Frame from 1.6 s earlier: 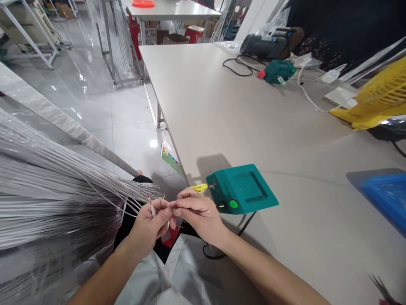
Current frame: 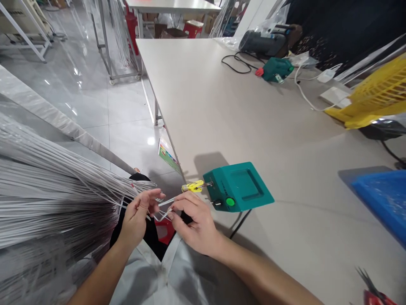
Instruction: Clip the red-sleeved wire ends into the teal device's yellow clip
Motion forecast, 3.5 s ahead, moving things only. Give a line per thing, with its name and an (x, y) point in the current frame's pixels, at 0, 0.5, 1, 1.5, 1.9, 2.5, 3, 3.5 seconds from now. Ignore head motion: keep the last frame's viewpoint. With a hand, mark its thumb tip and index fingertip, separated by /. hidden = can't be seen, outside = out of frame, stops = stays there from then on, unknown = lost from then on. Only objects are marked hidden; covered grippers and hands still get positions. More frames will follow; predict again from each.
white wire with red-sleeved ends: (159, 206) (146, 213) (151, 215) (149, 212) (152, 212) (143, 217) (160, 246) (147, 225)
left hand: (149, 196)/(160, 193) (166, 208)/(169, 205) (171, 210)/(170, 214) (173, 213)/(171, 217) (174, 211)/(171, 213) (167, 208)/(168, 209) (166, 220)/(178, 219) (168, 214)/(170, 214)
right hand: (173, 212)/(171, 214) (183, 207)/(175, 204) (184, 204)/(177, 202) (177, 211)/(176, 214) (177, 204)/(175, 209) (184, 204)/(178, 197) (185, 214)/(187, 224) (176, 211)/(173, 203)

